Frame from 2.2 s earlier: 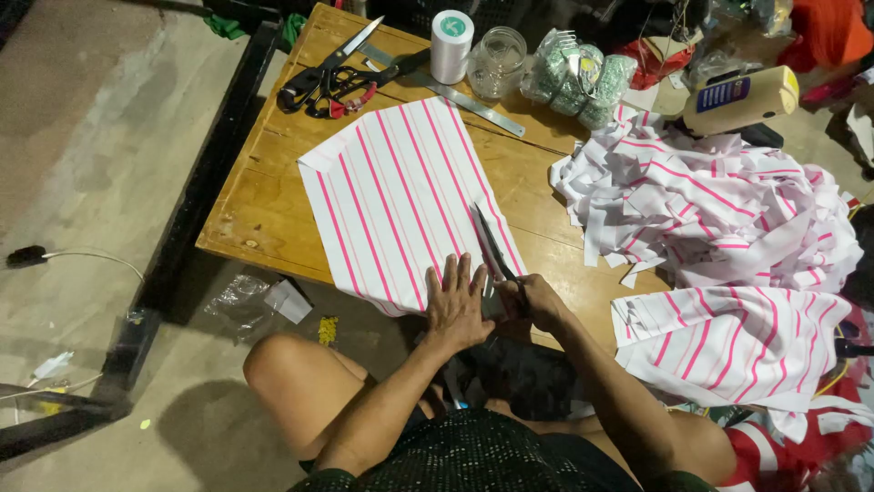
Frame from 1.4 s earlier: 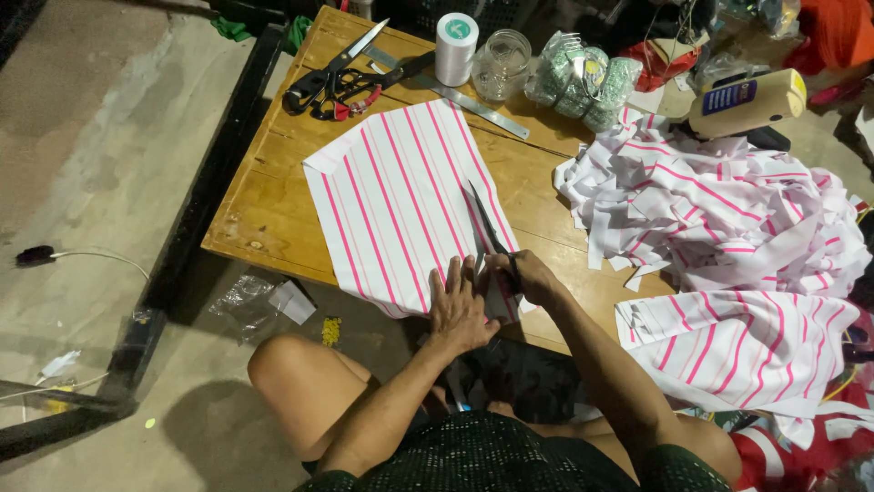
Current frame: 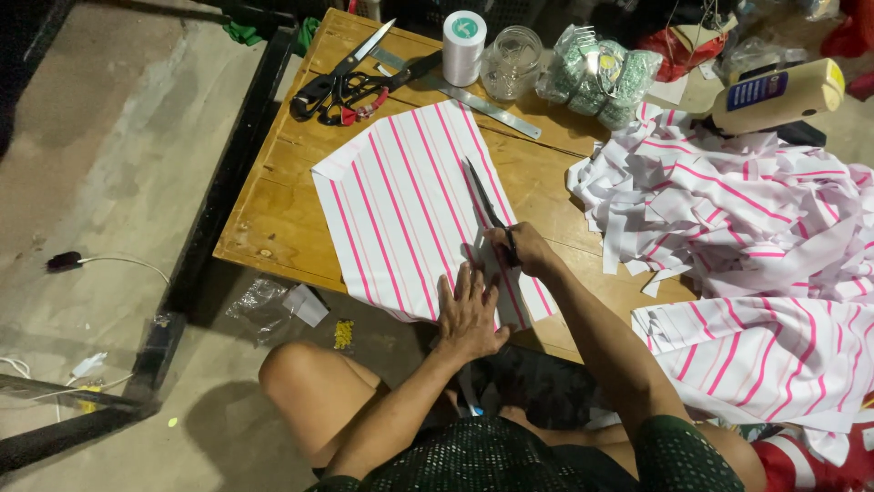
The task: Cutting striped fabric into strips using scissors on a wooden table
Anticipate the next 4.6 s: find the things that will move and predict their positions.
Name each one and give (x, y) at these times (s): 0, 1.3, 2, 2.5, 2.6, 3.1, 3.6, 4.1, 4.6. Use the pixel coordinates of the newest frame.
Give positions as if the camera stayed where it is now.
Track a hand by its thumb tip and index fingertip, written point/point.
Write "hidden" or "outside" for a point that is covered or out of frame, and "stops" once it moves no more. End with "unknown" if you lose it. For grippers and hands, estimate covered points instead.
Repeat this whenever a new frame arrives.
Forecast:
black-handled fabric scissors: (496, 219) (479, 178) (496, 245) (513, 299) (512, 296) (509, 287) (509, 279) stops
pink-striped white fabric panel: (418, 212) (420, 209) (433, 250) (452, 283) stops
left hand: (506, 331)/(494, 288) (483, 315)/(492, 284) (525, 363)/(514, 341) (492, 271)/(471, 227) stops
right hand: (481, 232)/(493, 248) (467, 185)/(481, 202) (493, 266)/(502, 280) (513, 331)/(526, 342) (509, 326)/(525, 338) (506, 318)/(518, 334) (502, 300)/(516, 318) (497, 299)/(514, 316) (498, 295)/(511, 311)

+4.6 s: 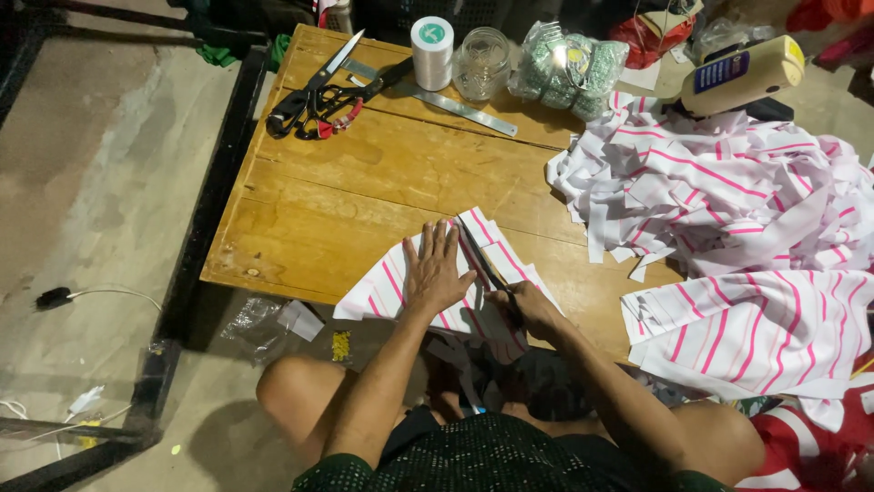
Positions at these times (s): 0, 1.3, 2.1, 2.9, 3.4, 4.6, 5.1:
black-handled fabric scissors: (494, 276) (469, 276) (469, 272) (499, 246) (498, 283) (537, 260) (587, 355)
pink-striped white fabric panel: (436, 284) (424, 277) (424, 277) (443, 274) (448, 252) (427, 213) (430, 211)
pink-striped white fabric strip: (509, 254) (525, 277) (650, 153) hidden hidden hidden hidden
left hand: (476, 274)/(455, 229) (518, 262)/(499, 226) (657, 154)/(653, 136) (468, 298)/(449, 258) (445, 244)/(430, 209) (427, 187)/(410, 155) (521, 298)/(494, 253)
right hand: (487, 295)/(502, 310) (482, 297)/(487, 298) (491, 281)/(494, 288) (517, 280)/(522, 277) (521, 305)/(527, 295) (529, 308)/(540, 301) (589, 390)/(615, 405)

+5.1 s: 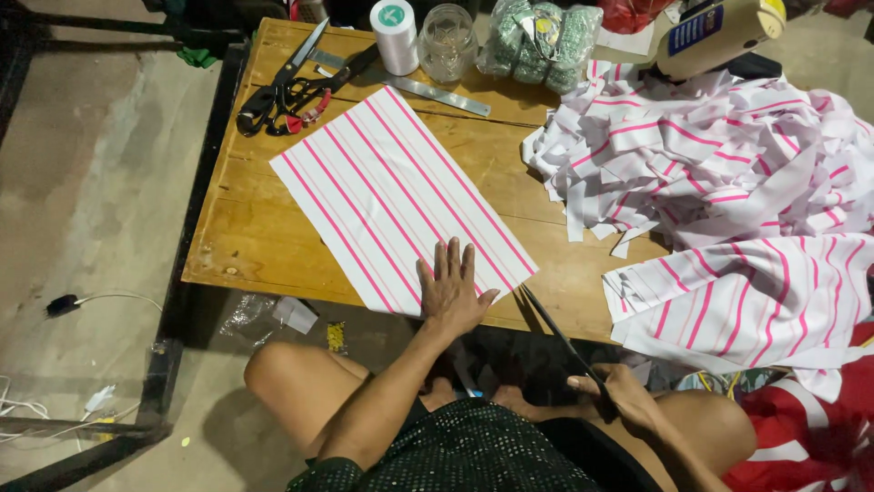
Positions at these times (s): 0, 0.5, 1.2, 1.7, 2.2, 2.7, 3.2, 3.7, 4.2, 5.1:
black-handled fabric scissors: (565, 342) (559, 335) (548, 328) (539, 319) (533, 310) (521, 301) (515, 292) (511, 281) (501, 268) (481, 240)
left hand: (497, 288)/(469, 244) (496, 293)/(469, 250) (500, 300)/(470, 254) (500, 304)/(471, 256) (501, 305)/(472, 257) (501, 306)/(473, 257) (500, 308)/(474, 258) (498, 308)/(475, 260) (487, 316)/(477, 262) (491, 313)/(475, 273)
right hand: (568, 377)/(594, 391) (561, 370)/(581, 381) (547, 359)/(566, 371) (539, 354)/(557, 366) (538, 345)/(553, 359) (519, 332)/(539, 345) (508, 327)/(526, 338) (506, 310)/(519, 320) (497, 294)/(512, 307) (477, 263)/(496, 276)

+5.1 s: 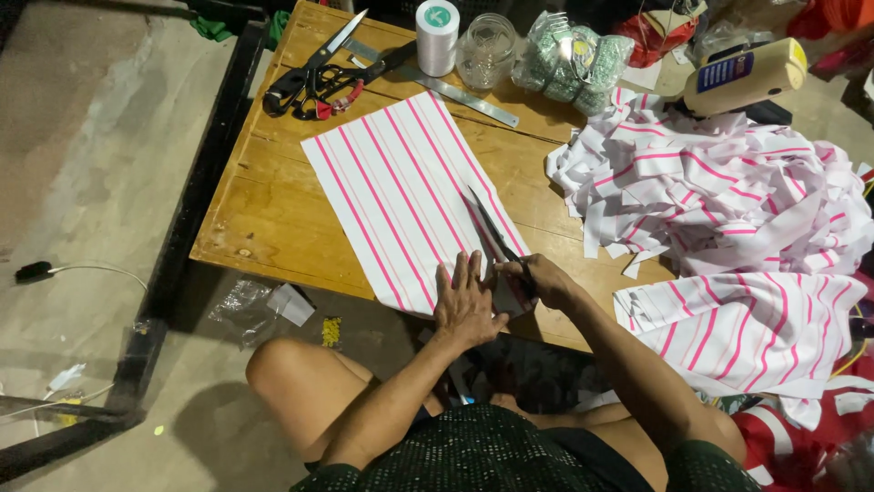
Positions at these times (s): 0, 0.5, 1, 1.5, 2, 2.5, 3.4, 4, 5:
black-handled fabric scissors: (503, 245) (497, 235) (491, 225) (490, 226) (504, 270) (520, 311) (512, 300) (505, 283) (493, 258)
pink-striped white fabric panel: (415, 206) (414, 206) (412, 207) (414, 209) (432, 237) (440, 261) (430, 261) stops
left hand: (507, 317)/(492, 276) (509, 315)/(488, 289) (509, 318)/(491, 287) (507, 316)/(491, 285) (526, 368)/(511, 340) (481, 269)/(459, 220) stops
right hand: (496, 267)/(513, 281) (495, 252)/(508, 268) (484, 244)/(499, 258) (478, 244)/(494, 258) (504, 299)/(508, 311) (518, 349)/(531, 360) (510, 331)/(518, 343) (500, 307)/(511, 322) (487, 277)/(499, 293)

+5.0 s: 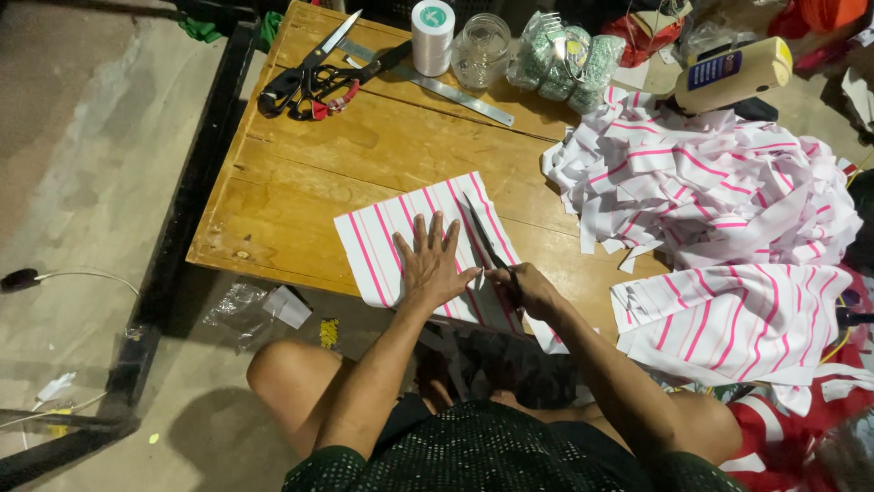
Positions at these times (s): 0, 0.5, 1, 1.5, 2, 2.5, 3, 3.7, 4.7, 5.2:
black-handled fabric scissors: (493, 254) (486, 242) (484, 232) (484, 226) (454, 263) (438, 251) (433, 243) (478, 233) (534, 226) (543, 221)
pink-striped white fabric panel: (427, 258) (427, 257) (426, 256) (428, 258) (428, 243) (428, 243) (428, 243) (436, 245) (426, 198) (437, 197)
pink-striped white fabric strip: (516, 267) (516, 267) (516, 267) (516, 267) (516, 267) (505, 260) (722, 125) (690, 140) stops
left hand: (480, 270)/(456, 222) (473, 274)/(455, 223) (463, 278)/(455, 223) (470, 273)/(456, 223) (452, 242)/(443, 217) (492, 257)/(494, 241) (701, 162)/(711, 147) (456, 245)/(437, 209) (410, 141)/(393, 110) (511, 279)/(487, 235)
right hand: (487, 273)/(500, 289) (483, 256)/(496, 272) (477, 249)/(493, 263) (476, 247)/(491, 262) (469, 287)/(473, 283) (462, 278)/(465, 284) (464, 264)/(458, 269) (493, 271)/(499, 266) (522, 264)/(540, 257) (528, 259)/(541, 263)

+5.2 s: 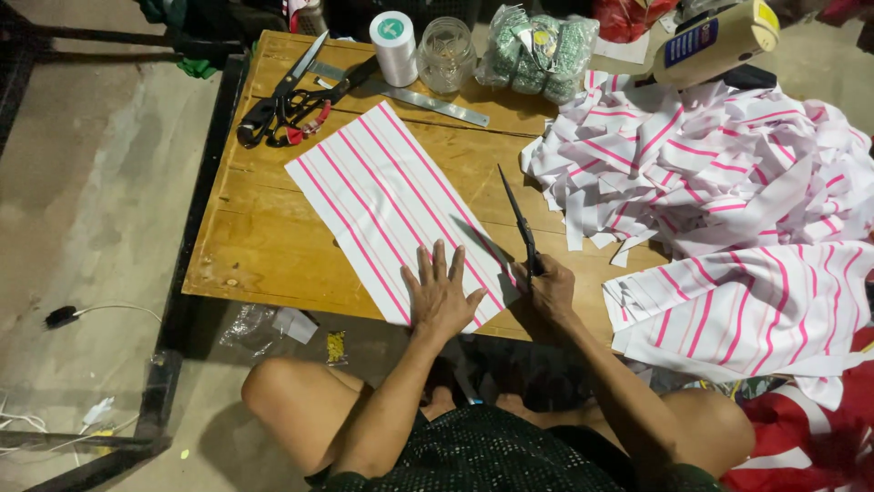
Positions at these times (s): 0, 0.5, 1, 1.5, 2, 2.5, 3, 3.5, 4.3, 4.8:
black-handled fabric scissors: (523, 227) (556, 335) (541, 355) (541, 338) (542, 340) (532, 330) (527, 322) (521, 316) (512, 307) (506, 298)
left hand: (486, 292)/(460, 249) (487, 288)/(459, 246) (487, 295)/(458, 253) (490, 299)/(459, 258) (492, 302)/(460, 258) (494, 304)/(460, 258) (495, 308)/(460, 258) (496, 311)/(460, 258) (496, 315)/(463, 262) (496, 319)/(466, 265)
right hand: (510, 267)/(525, 269) (562, 372)/(583, 379) (547, 394)/(567, 401) (533, 368)/(548, 375) (545, 375)/(562, 384) (534, 368)/(547, 378) (533, 359)/(546, 368) (521, 348)/(536, 360) (506, 340)/(524, 350) (501, 334)/(515, 342)

